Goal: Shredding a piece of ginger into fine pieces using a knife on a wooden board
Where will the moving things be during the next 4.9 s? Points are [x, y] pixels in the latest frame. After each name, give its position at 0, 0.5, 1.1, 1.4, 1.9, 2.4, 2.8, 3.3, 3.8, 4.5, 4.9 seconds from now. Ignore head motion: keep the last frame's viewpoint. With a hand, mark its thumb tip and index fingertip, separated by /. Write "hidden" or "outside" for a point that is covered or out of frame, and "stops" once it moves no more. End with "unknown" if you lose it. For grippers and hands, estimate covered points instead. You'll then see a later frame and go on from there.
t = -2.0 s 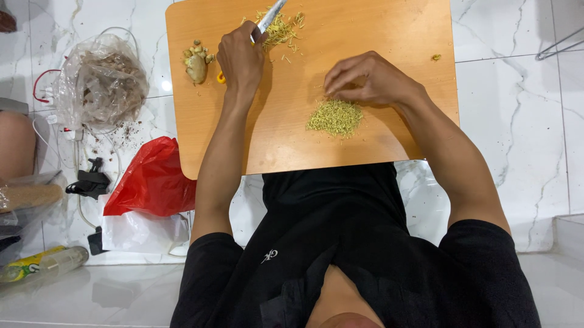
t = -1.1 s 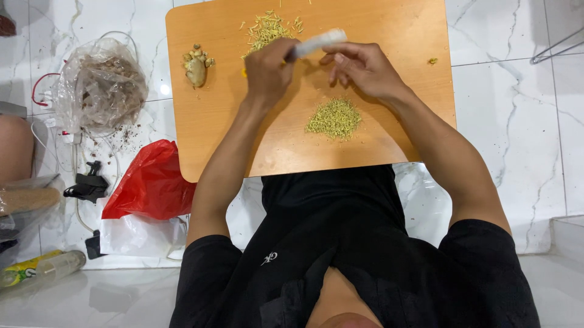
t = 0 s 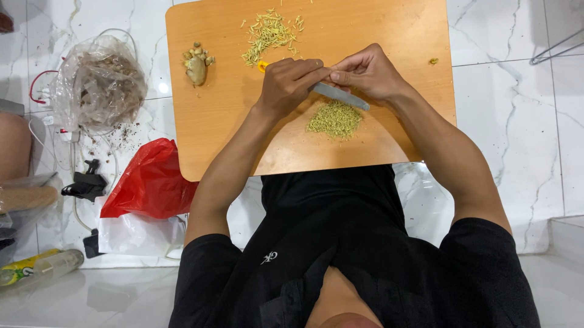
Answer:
knife with yellow handle: [318, 87] [313, 59] [318, 83] [319, 87] stops
left hand: [328, 78]/[328, 71] [314, 66]/[316, 55] [320, 91]/[319, 61] [315, 94]/[320, 66] [319, 94]/[321, 67] [315, 94]/[316, 79] [317, 90]/[321, 66] [315, 92]/[315, 82] [317, 92]/[320, 71] [319, 92]/[319, 75] [317, 94]/[318, 81]
right hand: [331, 79]/[327, 73] [330, 71]/[329, 68] [336, 69]/[335, 69] [336, 71]/[335, 68] [336, 69]/[335, 68] [338, 68]/[335, 67] [339, 69]/[341, 72] [338, 68]/[338, 67] [340, 69]/[340, 72] [341, 66]/[340, 68] [341, 67]/[344, 72]

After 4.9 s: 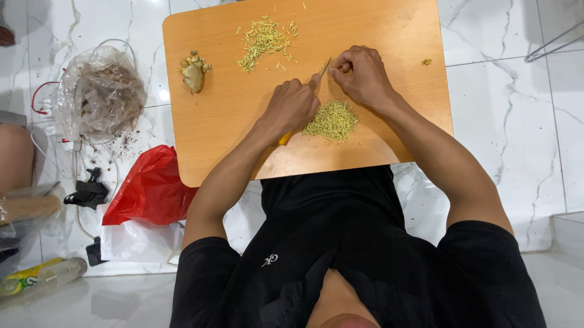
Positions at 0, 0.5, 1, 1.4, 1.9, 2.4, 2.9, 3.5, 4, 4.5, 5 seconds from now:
knife with yellow handle: [311, 94] [311, 94] [313, 93] [314, 92] [314, 92] [315, 91] [314, 91] [312, 83] [306, 98] [312, 80] [259, 39]
left hand: [312, 99]/[312, 86] [312, 99]/[311, 91] [314, 99]/[313, 84] [313, 98]/[315, 84] [314, 98]/[315, 84] [314, 97]/[319, 76] [316, 96]/[319, 75] [310, 90]/[315, 74] [311, 101]/[312, 104] [306, 86]/[305, 92] [264, 52]/[267, 49]
right hand: [335, 72]/[338, 76] [333, 72]/[336, 75] [336, 71]/[336, 76] [337, 71]/[339, 77] [337, 72]/[337, 77] [339, 73]/[337, 76] [339, 73]/[339, 76] [347, 73]/[342, 74] [333, 69]/[332, 63] [329, 85]/[327, 80] [325, 99]/[326, 98]

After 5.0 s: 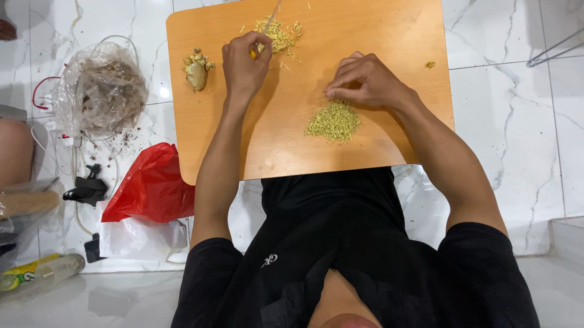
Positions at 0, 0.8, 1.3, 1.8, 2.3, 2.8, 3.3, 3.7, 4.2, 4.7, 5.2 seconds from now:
knife with yellow handle: [263, 35] [259, 41] [260, 40] [324, 83] [325, 83] [324, 87] [322, 87] [320, 87] [320, 90] [313, 72] [316, 85]
left hand: [268, 48]/[271, 45] [254, 58]/[256, 55] [259, 54]/[262, 47] [318, 85]/[331, 80] [318, 83]/[324, 80] [318, 75]/[327, 76] [319, 73]/[326, 71] [315, 78]/[331, 61] [315, 79]/[329, 76] [312, 57]/[313, 99] [313, 96]/[318, 58]
right hand: [329, 97]/[330, 96] [329, 94]/[328, 90] [328, 85]/[327, 83] [333, 78]/[326, 69] [335, 79]/[331, 73] [334, 78]/[332, 77] [333, 75]/[333, 78] [334, 73]/[334, 76] [332, 77]/[332, 77] [337, 66]/[336, 64] [338, 67]/[334, 63]

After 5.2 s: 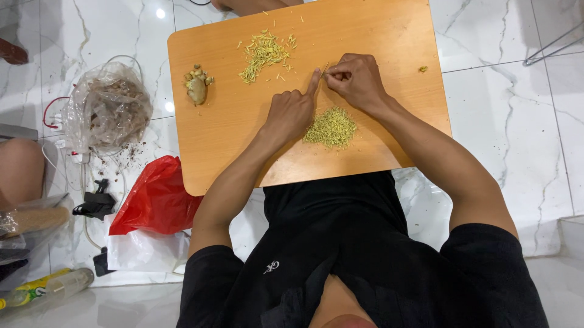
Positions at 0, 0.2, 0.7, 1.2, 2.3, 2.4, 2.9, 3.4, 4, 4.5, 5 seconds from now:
left hand: [308, 106]/[310, 70] [308, 106]/[313, 74] [307, 106]/[312, 74] [310, 105]/[313, 74] [312, 104]/[313, 73] [312, 105]/[313, 74] [310, 106]/[313, 78] [313, 104]/[313, 76] [312, 103]/[313, 75] [309, 103]/[311, 78] [303, 105]/[308, 84]

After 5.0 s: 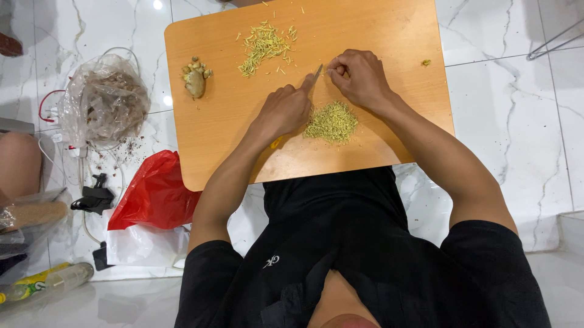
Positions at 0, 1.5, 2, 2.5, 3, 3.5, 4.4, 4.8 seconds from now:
knife with yellow handle: [303, 97] [313, 90] [292, 83] [309, 90] [309, 92] [304, 90] [310, 108] [309, 107]
left hand: [304, 100]/[309, 78] [311, 95]/[316, 83] [292, 83]/[303, 73] [309, 97]/[315, 95] [308, 95]/[315, 96] [314, 85]/[311, 59] [315, 99]/[313, 87] [315, 100]/[317, 80]
right hand: [332, 73]/[331, 74] [339, 78]/[342, 83] [339, 93]/[339, 99] [328, 103]/[338, 103] [329, 113]/[332, 102] [330, 80]/[332, 78] stops

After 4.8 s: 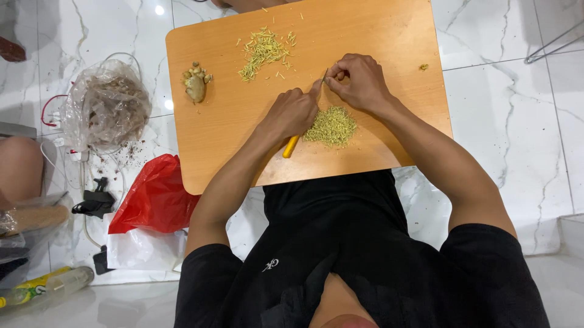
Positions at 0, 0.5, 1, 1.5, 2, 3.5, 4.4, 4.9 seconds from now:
knife with yellow handle: [308, 110] [310, 107] [310, 107] [309, 110] [308, 109] [279, 49] [247, 53] [246, 51]
left hand: [314, 103]/[316, 84] [317, 99]/[316, 79] [311, 103]/[314, 83] [317, 100]/[315, 83] [316, 98]/[316, 88] [280, 53]/[286, 53] [249, 62]/[252, 61] [253, 58]/[247, 55]
right hand: [331, 81]/[333, 83] [332, 81]/[334, 82] [332, 80]/[334, 82] [335, 82]/[335, 83] [335, 82]/[335, 82] [335, 104]/[331, 111] [333, 107]/[326, 106] [328, 94]/[327, 96]

